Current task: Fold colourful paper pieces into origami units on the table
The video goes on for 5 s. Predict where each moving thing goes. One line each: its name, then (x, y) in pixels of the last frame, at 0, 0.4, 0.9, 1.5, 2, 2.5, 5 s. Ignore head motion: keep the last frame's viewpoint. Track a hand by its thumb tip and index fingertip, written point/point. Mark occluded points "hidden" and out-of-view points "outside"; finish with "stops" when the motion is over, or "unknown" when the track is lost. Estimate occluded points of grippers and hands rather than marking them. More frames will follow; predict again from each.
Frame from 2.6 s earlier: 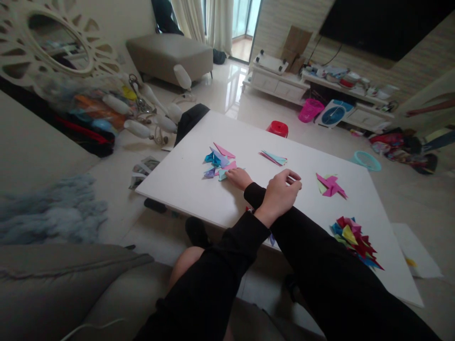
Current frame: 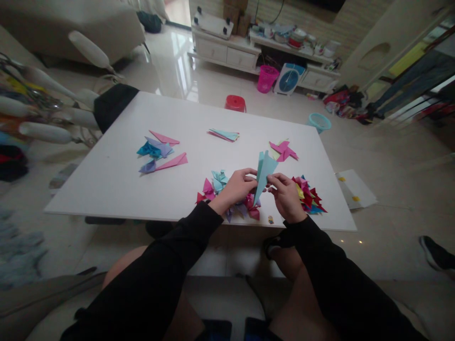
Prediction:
light blue paper airplane: (264, 171) (271, 168) (269, 166) (269, 165) (268, 168) (271, 167) (225, 134)
left hand: (266, 183)/(263, 177) (262, 185)/(260, 176) (261, 181)/(261, 175) (269, 187)/(265, 176) (268, 183)/(264, 174) (269, 189)/(258, 176) (216, 155)/(219, 150)
right hand: (267, 176)/(269, 180) (273, 173)/(275, 179) (269, 177)/(272, 175) (268, 176)/(272, 176) (269, 178)/(277, 177) (273, 174)/(278, 175) (202, 142)/(201, 139)

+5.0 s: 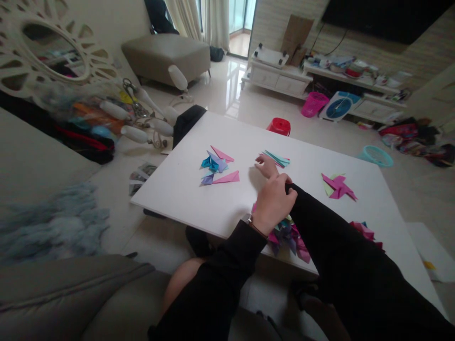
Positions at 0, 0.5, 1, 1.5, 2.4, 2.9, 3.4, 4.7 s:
pink paper airplane: (228, 178) (225, 182) (261, 174) (338, 221) (352, 228) (346, 227) stops
left hand: (291, 189)/(293, 185) (292, 187)/(294, 183) (293, 187)/(297, 184) (325, 223)/(326, 228) (323, 224)/(323, 229) (313, 219)/(317, 226) (312, 217)/(316, 221) (308, 212)/(311, 212)
right hand: (258, 165)/(257, 161) (233, 183)/(232, 185) (274, 181)/(273, 192) (347, 225)/(346, 227) (354, 225)/(359, 233) (355, 225)/(356, 232) (358, 225)/(360, 234) (352, 225)/(352, 231)

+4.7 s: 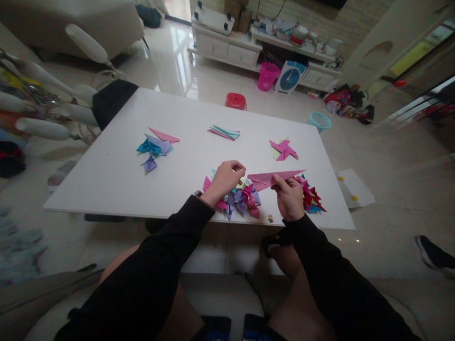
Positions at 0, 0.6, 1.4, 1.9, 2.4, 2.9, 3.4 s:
pink paper airplane: (272, 178) (270, 180) (264, 172) (257, 175) (260, 175) (246, 134) hidden
left hand: (242, 173)/(246, 173) (257, 182)/(259, 182) (264, 184)/(264, 180) (254, 173)/(255, 170) (243, 162)/(243, 164) (218, 146)/(215, 142) (222, 150)/(221, 145)
right hand: (274, 174)/(277, 180) (259, 182)/(259, 184) (262, 183)/(263, 183) (268, 179)/(272, 173) (267, 180)/(270, 179) (248, 137)/(255, 139) unknown

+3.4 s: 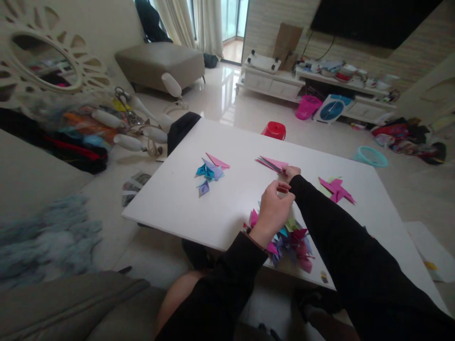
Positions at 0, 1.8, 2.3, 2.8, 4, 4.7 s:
teal blue origami unit: (208, 172) (212, 175) (305, 226) (322, 237) (336, 244) (388, 255)
left hand: (291, 196)/(290, 189) (293, 198)/(294, 198) (294, 219)/(300, 211) (317, 231)/(315, 223) (327, 245)/(325, 238) (315, 232)/(316, 228)

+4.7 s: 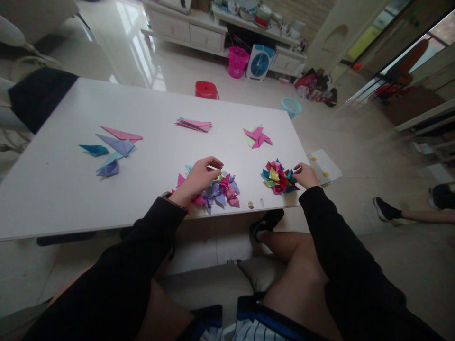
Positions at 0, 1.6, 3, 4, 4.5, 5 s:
lavender origami unit: (108, 169) (118, 158) (236, 164) (237, 172) (237, 172) (236, 176)
left hand: (222, 173)/(223, 169) (140, 160)/(141, 156) (241, 168)/(236, 165) (239, 173)/(236, 173) (233, 177)/(236, 174) (233, 178)/(236, 171)
right hand: (296, 176)/(293, 171) (261, 161)/(259, 163) (243, 169)/(242, 168) (242, 169)/(242, 161) (241, 174)/(237, 174) (238, 178)/(238, 179)

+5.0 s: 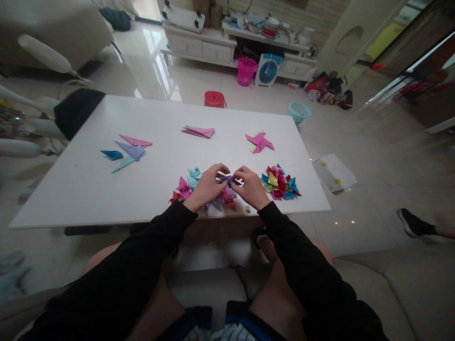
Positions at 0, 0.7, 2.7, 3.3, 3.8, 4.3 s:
lavender origami unit: (229, 180) (292, 177) hidden (288, 177) (288, 177) hidden
teal blue origami unit: (112, 154) (112, 154) (143, 145) (235, 178) (234, 182) (280, 167)
left hand: (227, 182)/(229, 175) (223, 178)/(225, 174) (156, 157)/(153, 157) (226, 195)/(235, 189) (224, 195)/(233, 191) (220, 189)/(228, 186)
right hand: (231, 182)/(231, 183) (294, 177)/(295, 178) (255, 167)/(254, 171) (242, 175)/(240, 175) (236, 183)/(235, 185) (283, 169)/(281, 170)

